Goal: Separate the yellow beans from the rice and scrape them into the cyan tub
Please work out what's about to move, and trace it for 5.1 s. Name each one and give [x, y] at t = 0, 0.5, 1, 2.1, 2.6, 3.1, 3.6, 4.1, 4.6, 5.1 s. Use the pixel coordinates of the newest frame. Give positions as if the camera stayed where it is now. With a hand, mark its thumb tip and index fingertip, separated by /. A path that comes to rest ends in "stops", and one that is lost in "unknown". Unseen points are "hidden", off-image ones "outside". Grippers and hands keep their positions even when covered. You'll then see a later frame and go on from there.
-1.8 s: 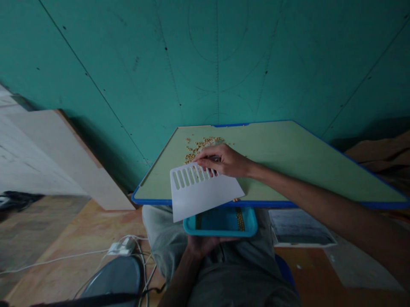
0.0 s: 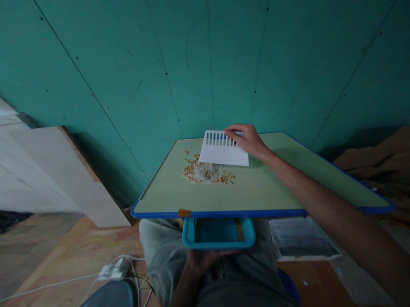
white slotted plastic scraper: [224, 149] [265, 150] [256, 160] [247, 168] [241, 172] [236, 181] [230, 189] [241, 172] [294, 182] [241, 158]
cyan plastic tub: [218, 232] [226, 235] [224, 233] [224, 234] [224, 234] [227, 234] [235, 235] [243, 236] [261, 238] [241, 238]
left hand: [192, 224]/[215, 216] [201, 225]/[220, 218] [199, 225]/[220, 218] [200, 225]/[218, 218] [199, 225]/[218, 217] [201, 224]/[222, 217] [208, 226]/[229, 217] [215, 225]/[236, 218] [229, 220]/[258, 219] [214, 225]/[235, 221]
right hand: [224, 133]/[222, 134] [264, 131]/[263, 134] [251, 142]/[252, 145] [242, 149]/[241, 151] [237, 153]/[235, 155] [231, 159]/[229, 162] [228, 166]/[223, 168] [242, 150]/[237, 152] [294, 158]/[290, 159] [243, 138]/[238, 140]

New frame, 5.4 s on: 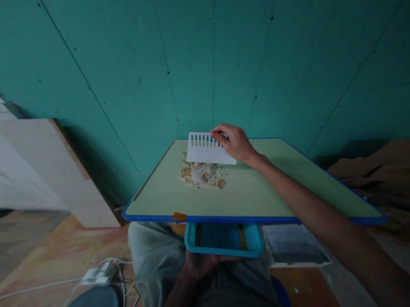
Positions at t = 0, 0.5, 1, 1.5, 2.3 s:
white slotted plastic scraper: [210, 149] [199, 182] [217, 182] [216, 166] [234, 144]
right hand: [211, 134]/[210, 137] [199, 161]/[197, 164] [211, 158]/[211, 159] [215, 148]/[214, 149] [241, 128]/[238, 129]

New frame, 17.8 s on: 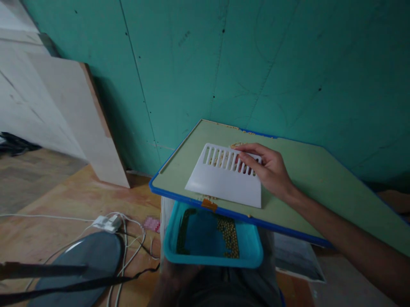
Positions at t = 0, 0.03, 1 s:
white slotted plastic scraper: [227, 175] [228, 176] [349, 174]
cyan plastic tub: [212, 235] [214, 236] [241, 243]
yellow beans: [228, 235] [230, 236] [264, 245]
left hand: [181, 226]/[196, 225] [183, 226]/[197, 226] [217, 225]/[229, 214]
right hand: [239, 156]/[235, 152] [241, 156]/[237, 152] [376, 171]/[367, 164]

